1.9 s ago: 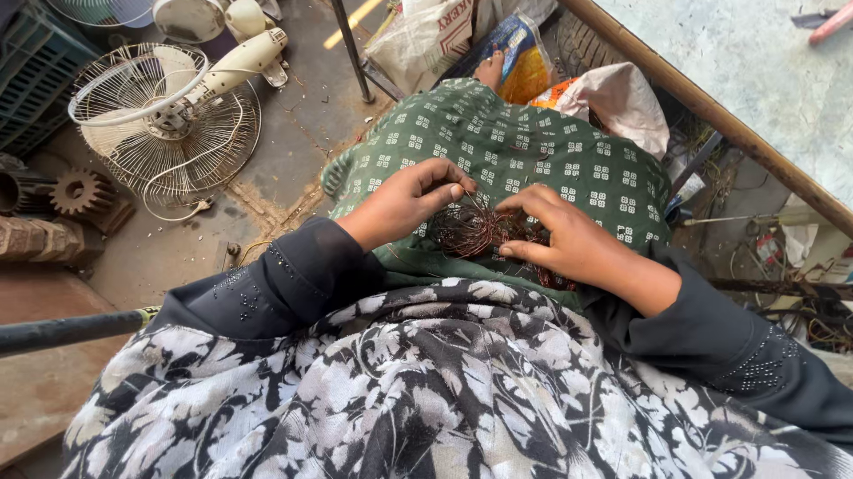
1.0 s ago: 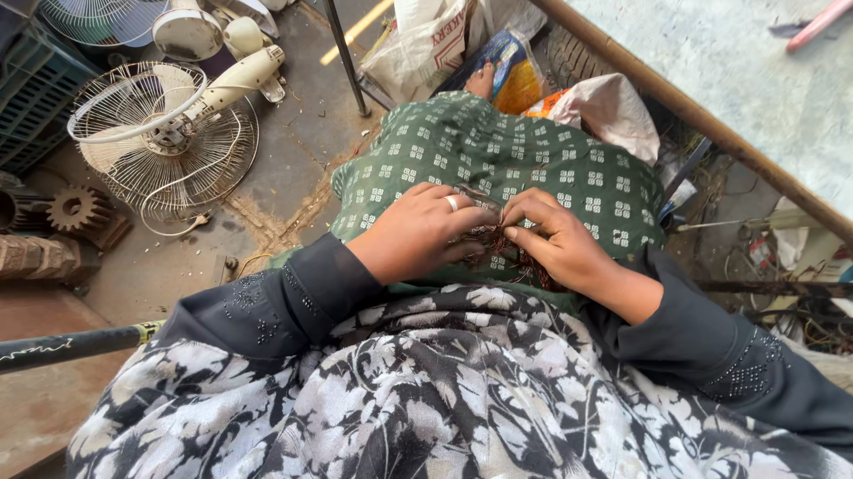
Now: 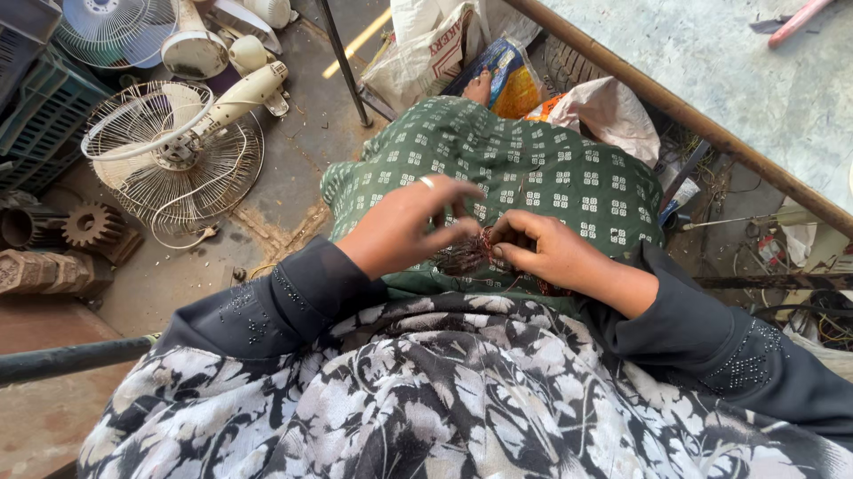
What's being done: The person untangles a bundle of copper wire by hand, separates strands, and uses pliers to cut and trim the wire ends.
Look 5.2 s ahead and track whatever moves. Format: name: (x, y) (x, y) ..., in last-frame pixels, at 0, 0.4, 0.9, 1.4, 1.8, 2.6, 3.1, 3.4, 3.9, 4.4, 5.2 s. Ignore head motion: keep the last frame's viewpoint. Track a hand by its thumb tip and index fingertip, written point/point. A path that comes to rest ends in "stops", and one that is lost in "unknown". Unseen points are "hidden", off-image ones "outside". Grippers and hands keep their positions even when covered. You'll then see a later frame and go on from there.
tangled copper wire bundle: (477, 249) (474, 252) (493, 255) (509, 247) (496, 253) (497, 244) (496, 247) (505, 242) (498, 233) (485, 226) (510, 221)
left hand: (470, 231)/(478, 199) (420, 162)/(416, 159) (453, 187)/(482, 170) (489, 246)/(501, 216) (468, 246)/(490, 232) (467, 253)/(484, 195) (458, 244)/(483, 233) (451, 241)/(486, 222) (470, 219)/(477, 199) (448, 178)/(458, 173) (371, 147)/(384, 127)
right hand: (499, 252)/(496, 242) (502, 264)/(496, 251) (509, 243)/(503, 220) (541, 189)/(530, 193) (638, 132)/(621, 139) (523, 222)/(512, 214) (513, 218)/(500, 204) (526, 204)/(515, 183) (523, 206)/(522, 195) (541, 221)/(525, 213) (549, 245)/(543, 224)

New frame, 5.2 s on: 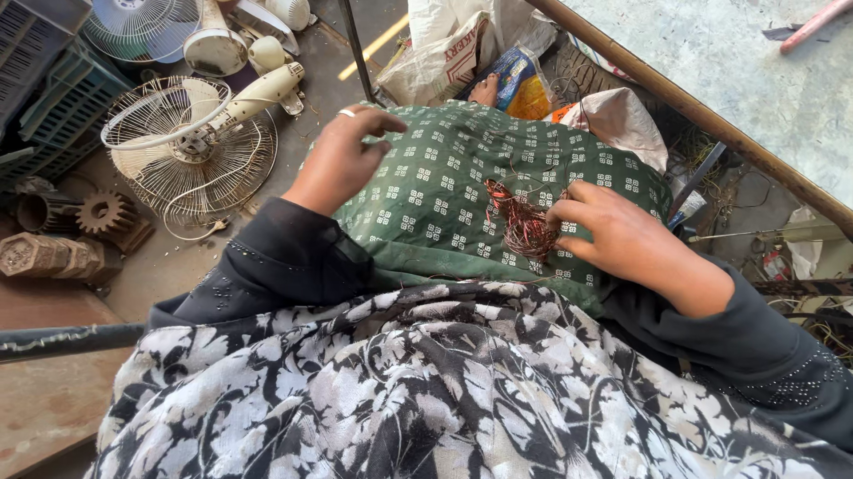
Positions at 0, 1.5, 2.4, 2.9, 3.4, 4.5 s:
tangled copper wire bundle: (522, 224) (539, 218) (537, 201) (529, 203) (512, 216) (520, 217)
left hand: (388, 146)/(402, 128) (521, 260)/(529, 192) (490, 180)/(478, 153) (467, 185)/(466, 166) (488, 206)/(479, 180) (486, 181)/(501, 168)
right hand: (561, 248)/(556, 227) (565, 200)/(573, 190) (580, 200)/(587, 189) (604, 203)/(584, 194) (573, 236)/(561, 201) (594, 183)/(593, 182)

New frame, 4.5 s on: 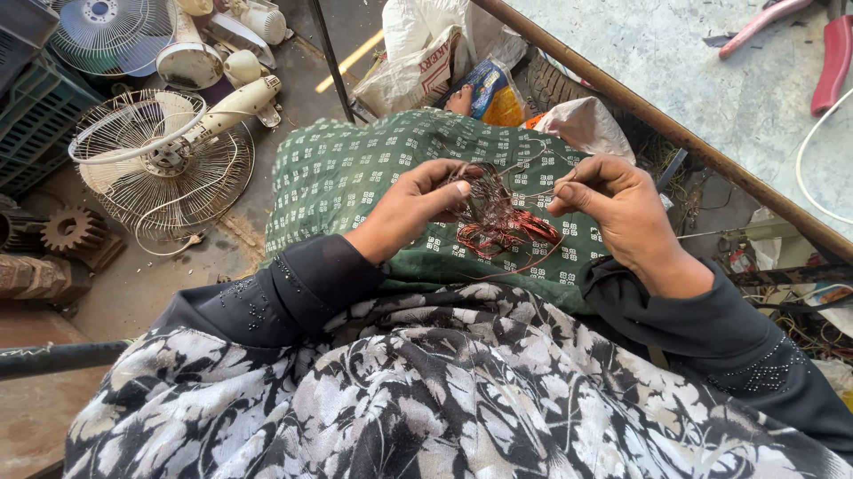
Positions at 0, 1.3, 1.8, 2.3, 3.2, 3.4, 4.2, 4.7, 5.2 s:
tangled copper wire bundle: (498, 220) (487, 211) (476, 213) (469, 205) (475, 225) (474, 223) (496, 233) (480, 228) (496, 243)
left hand: (465, 186)/(479, 172) (470, 202)/(470, 181) (480, 231)/(478, 194) (448, 180)/(452, 162) (470, 207)/(479, 189) (464, 195)/(473, 181) (485, 235)/(489, 193) (478, 197)/(473, 189) (486, 237)/(499, 218)
right hand: (568, 185)/(567, 185) (621, 149)/(610, 150) (555, 225)/(540, 225) (565, 239)/(568, 225) (506, 242)/(504, 226) (500, 248)/(501, 225) (518, 220)/(521, 216) (495, 243)/(509, 209) (503, 250)/(507, 237)

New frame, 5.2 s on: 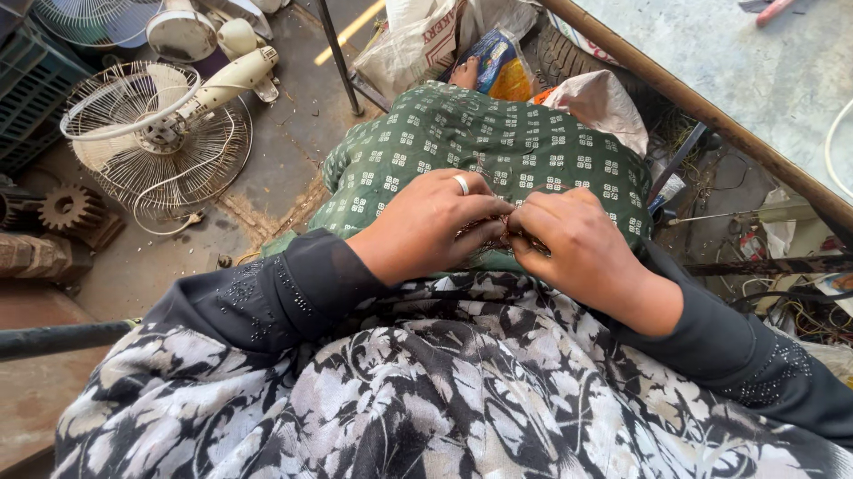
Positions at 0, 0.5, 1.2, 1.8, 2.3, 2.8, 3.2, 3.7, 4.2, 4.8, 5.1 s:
tangled copper wire bundle: (507, 234) (478, 210) (492, 221) (487, 225) (503, 241) (490, 234) (483, 213) (480, 235) (480, 239) (491, 238) (489, 228)
left hand: (496, 228)/(511, 208) (457, 151)/(459, 153) (477, 209)/(487, 198) (483, 222)/(493, 202) (500, 245)/(519, 227) (490, 209)/(492, 199) (467, 178)/(469, 166) (493, 208)/(492, 199) (479, 198)/(466, 168) (482, 227)/(497, 212) (473, 203)/(476, 184)
right hand: (513, 242)/(518, 228) (510, 252)/(518, 224) (539, 231)/(522, 207) (541, 222)/(521, 196) (541, 216)/(527, 205) (543, 226)/(521, 207) (520, 278)/(491, 259) (513, 241)/(510, 224) (502, 260)/(518, 248) (509, 243)/(520, 239) (512, 244)/(521, 236)

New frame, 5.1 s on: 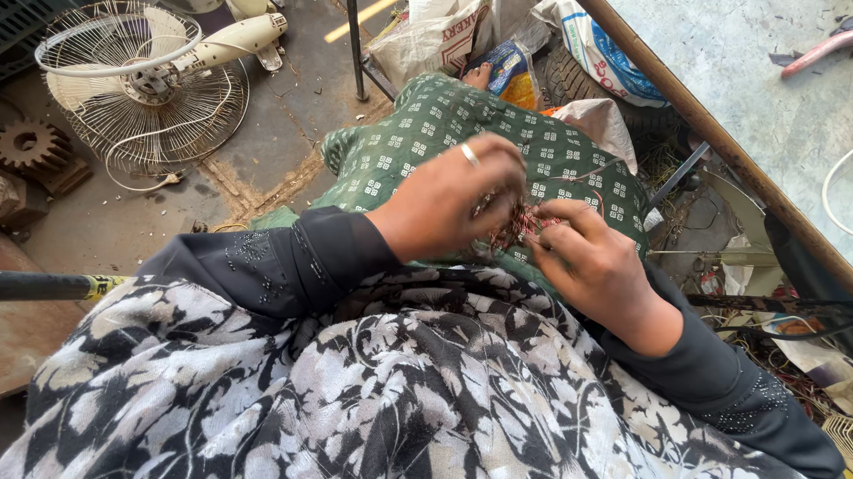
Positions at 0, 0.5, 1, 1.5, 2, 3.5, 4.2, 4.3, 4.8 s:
tangled copper wire bundle: (516, 228) (511, 224) (520, 238) (552, 216) (559, 220) (535, 188) (535, 204) (533, 211) (535, 216)
left hand: (506, 199)/(512, 180) (509, 202)/(511, 176) (522, 221)/(536, 190) (518, 213)/(522, 198) (520, 218)/(520, 203) (494, 164)/(490, 153) (526, 208)/(505, 199) (522, 202)/(500, 195) (512, 203)/(551, 182)
right hand: (533, 246)/(545, 239) (533, 246)/(543, 215) (536, 235)/(538, 213) (576, 204)/(590, 200) (576, 206)/(603, 212) (603, 227)/(602, 195) (537, 234)/(568, 215) (558, 215)/(572, 207) (568, 221)/(569, 214)

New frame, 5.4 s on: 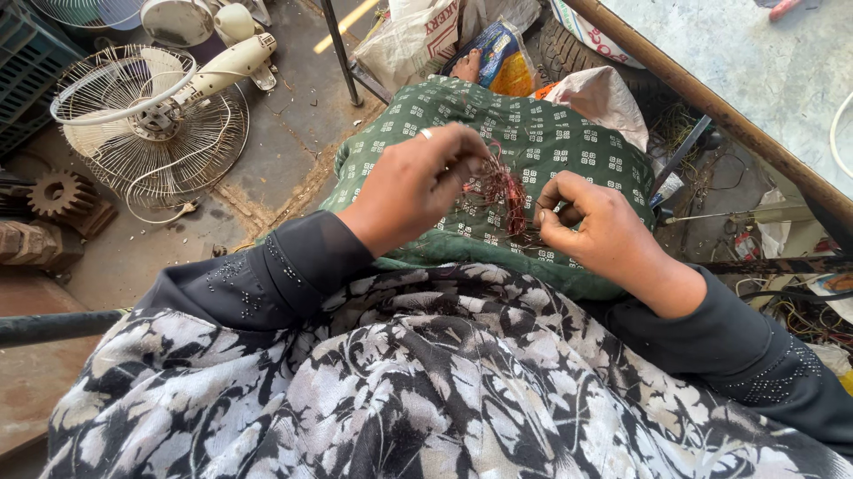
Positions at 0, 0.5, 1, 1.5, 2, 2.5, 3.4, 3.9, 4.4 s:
tangled copper wire bundle: (501, 194) (502, 198) (510, 191) (511, 191) (512, 186) (493, 195) (497, 216) (502, 208) (499, 206)
left hand: (470, 165)/(474, 153) (461, 168)/(458, 145) (317, 36)/(327, 22) (459, 182)/(467, 167) (496, 200)/(489, 204) (444, 142)/(435, 148) (460, 209)/(475, 178) (492, 207)/(486, 141) (466, 202)/(465, 181)
right hand: (546, 222)/(547, 213) (548, 218)/(553, 210) (554, 219)/(562, 209) (563, 206)/(566, 203) (522, 219)/(525, 194) (659, 209)/(655, 222) (522, 223)/(518, 160) (524, 227)/(518, 170) (545, 205)/(536, 152)

